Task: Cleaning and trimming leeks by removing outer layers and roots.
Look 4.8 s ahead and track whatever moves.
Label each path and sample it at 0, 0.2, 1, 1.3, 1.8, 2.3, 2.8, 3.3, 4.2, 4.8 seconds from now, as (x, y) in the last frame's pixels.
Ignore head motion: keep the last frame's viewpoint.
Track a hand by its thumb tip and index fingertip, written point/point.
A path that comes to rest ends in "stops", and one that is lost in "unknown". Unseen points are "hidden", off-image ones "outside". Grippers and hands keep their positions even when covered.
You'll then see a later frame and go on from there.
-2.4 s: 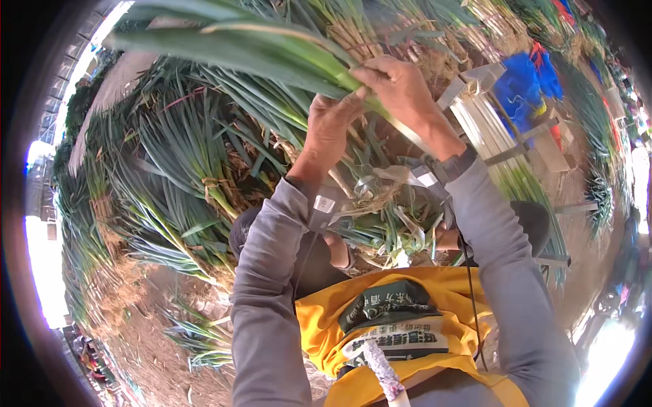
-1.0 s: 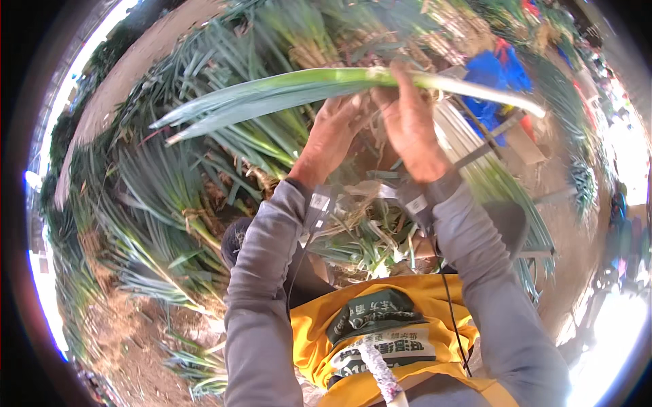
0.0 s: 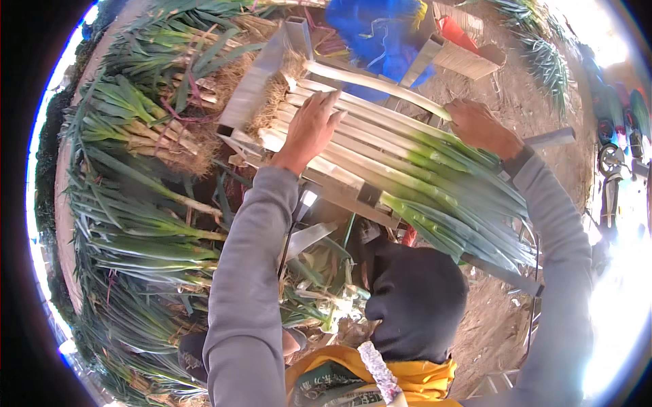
leek with white stalk and green leaves: (443, 112) (430, 116) (425, 120) (402, 159) hidden hidden hidden hidden hidden hidden
leek with white stalk and green leaves: (158, 189) (158, 189) (158, 189) (158, 189) (158, 189) (156, 213) (129, 296) (120, 311) (128, 329) (124, 309)
left hand: (341, 113)/(337, 95) (345, 97)/(340, 85) (342, 128)/(339, 110) (259, 299)/(259, 274) (131, 342)/(134, 322) (140, 348)/(143, 330) (121, 303)/(122, 285) (113, 336)/(111, 317) (111, 346)/(103, 337) (108, 346)/(96, 325)
right hand: (455, 122)/(453, 116) (440, 123)/(434, 110) (456, 125)/(447, 109) (415, 72)/(396, 48) (200, 211)/(201, 194) (207, 242)/(210, 233) (204, 346)/(203, 333) (136, 342)/(122, 326) (197, 340)/(194, 320) (151, 339)/(140, 327)

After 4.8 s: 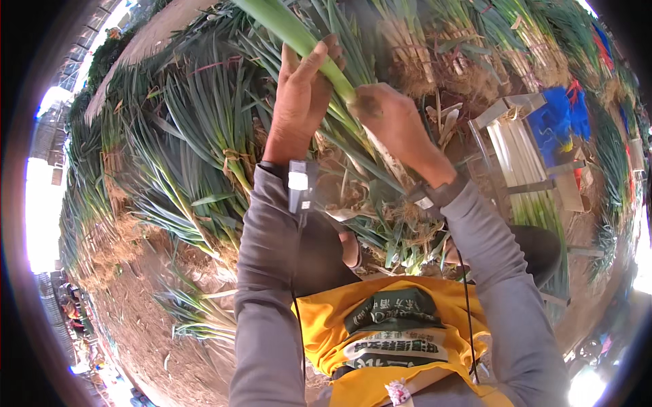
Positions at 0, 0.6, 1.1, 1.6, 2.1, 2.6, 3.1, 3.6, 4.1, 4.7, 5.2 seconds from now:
leek with white stalk and green leaves: (331, 69) (343, 82) (339, 95) (304, 88) (330, 81) (301, 74) (299, 80) (302, 86) (248, 118) (264, 92) (272, 92)
left hand: (322, 47)/(314, 30) (335, 57)/(329, 30) (328, 50)/(325, 45) (274, 44)/(272, 38) (318, 51)/(313, 39) (274, 42)/(267, 28) (276, 45)/(283, 41) (289, 55)/(275, 48) (225, 86)/(227, 88) (209, 86)/(219, 83) (210, 81)/(226, 76)
right hand: (355, 109)/(356, 92) (359, 116)/(364, 107) (370, 139)/(373, 133) (422, 227)/(419, 223) (349, 126)/(352, 118) (394, 193)/(399, 170) (355, 169)/(355, 160) (394, 236)/(390, 226) (364, 197)/(366, 186) (472, 171)/(471, 180) (376, 168)/(384, 139)

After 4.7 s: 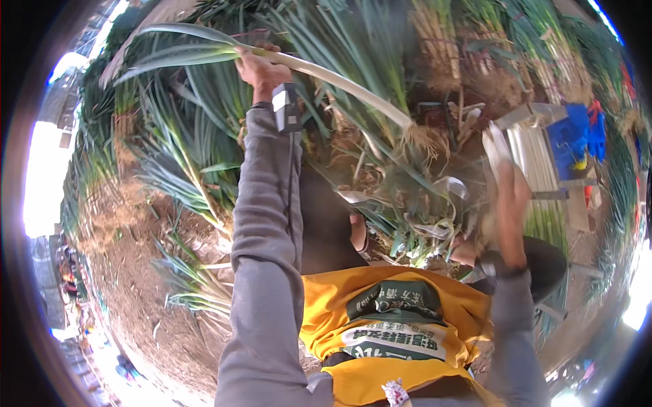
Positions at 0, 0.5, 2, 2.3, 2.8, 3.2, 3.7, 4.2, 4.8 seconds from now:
leek with white stalk and green leaves: (290, 62) (302, 60) (345, 28) (342, 49) (348, 48) (349, 48) (346, 53) (337, 53) (321, 46)
left hand: (235, 48)/(246, 47) (236, 43)/(254, 41) (325, 6)/(324, 3) (289, 11)/(315, 3) (297, 8)/(326, 2) (298, 9)/(336, 2) (300, 11)/(342, 2) (291, 5)/outside (249, 16)/(289, 4)
right hand: (494, 168)/(491, 177) (400, 150)/(411, 123) (406, 88)/(405, 80) (447, 103)/(444, 101) (400, 113)/(399, 102) (401, 103)/(404, 102) (398, 106)/(394, 110) (428, 105)/(419, 122) (395, 140)/(399, 129)

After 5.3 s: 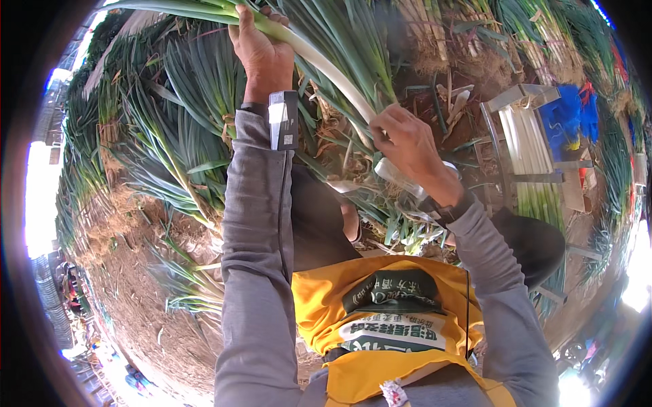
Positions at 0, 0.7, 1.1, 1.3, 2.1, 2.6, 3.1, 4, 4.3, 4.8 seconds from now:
leek with white stalk and green leaves: (290, 41) (289, 40) (290, 40) (287, 43) (283, 41) (276, 50) (282, 45) (258, 53) (286, 30) (523, 38)
left hand: (235, 10)/(246, 9) (233, 11)/(234, 10) (244, 10)/(236, 11) (246, 11)/(219, 13) (229, 19)/(206, 22) (208, 33)/(222, 26) (211, 29)/(234, 21) (217, 37)/(222, 34) (255, 22)/(257, 22) (392, 27)/(403, 33)
right hand: (376, 130)/(377, 124) (387, 126)/(391, 111) (375, 125)/(376, 116) (375, 145)/(371, 133) (404, 125)/(405, 121) (405, 136)/(403, 138) (398, 140)/(396, 133) (410, 171)/(412, 171) (400, 188)/(397, 167) (515, 50)/(523, 44)

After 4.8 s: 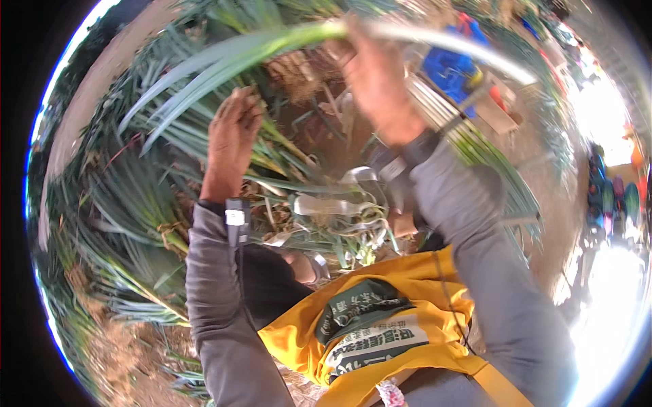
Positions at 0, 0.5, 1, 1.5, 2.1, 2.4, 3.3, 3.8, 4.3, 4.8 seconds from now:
leek with white stalk and green leaves: (331, 32) (529, 104) (479, 134) (473, 136) (468, 123) (468, 124) (462, 129) (464, 126) hidden hidden
left hand: (234, 94)/(248, 92) (335, 98)/(333, 97) (434, 103)/(434, 93) (433, 101)/(433, 93) (431, 104)/(433, 96) (431, 102)/(433, 90) (431, 102)/(430, 91) (430, 102)/(423, 92) (228, 109)/(236, 107) (175, 158)/(188, 148)
right hand: (334, 46)/(339, 35) (535, 108)/(536, 104) (482, 137)/(484, 132) (473, 138)/(475, 137) (471, 129)/(470, 118) (469, 126)/(466, 120) (465, 130)/(462, 124) (482, 129)/(480, 121) (387, 84)/(380, 75) (294, 167)/(299, 165)

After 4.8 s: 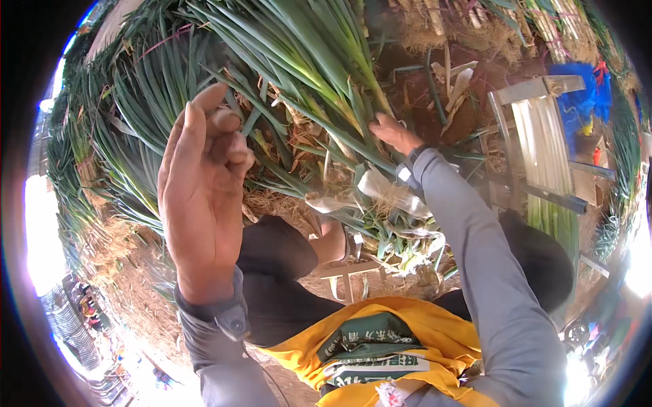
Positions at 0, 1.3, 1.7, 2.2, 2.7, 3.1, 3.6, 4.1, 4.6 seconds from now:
leek with white stalk and green leaves: (365, 73) (294, 45) (291, 64) (317, 78) (308, 72) (265, 59) (267, 60) (235, 70) (241, 47)
left hand: (187, 116)/(221, 91) (239, 12)/(251, 5) (243, 22)/(268, 15) (247, 9)/outside (305, 15)/outside (168, 18)/outside (171, 9)/outside (100, 45)/(126, 15) (148, 28)/(171, 14)
right hand: (370, 121)/(377, 120) (415, 129)/(418, 123) (384, 105)/(374, 82) (287, 94)/(299, 43) (365, 150)/(375, 110) (418, 204)/(413, 187) (331, 115)/(329, 108) (414, 213)/(417, 199) (338, 133)/(346, 119)

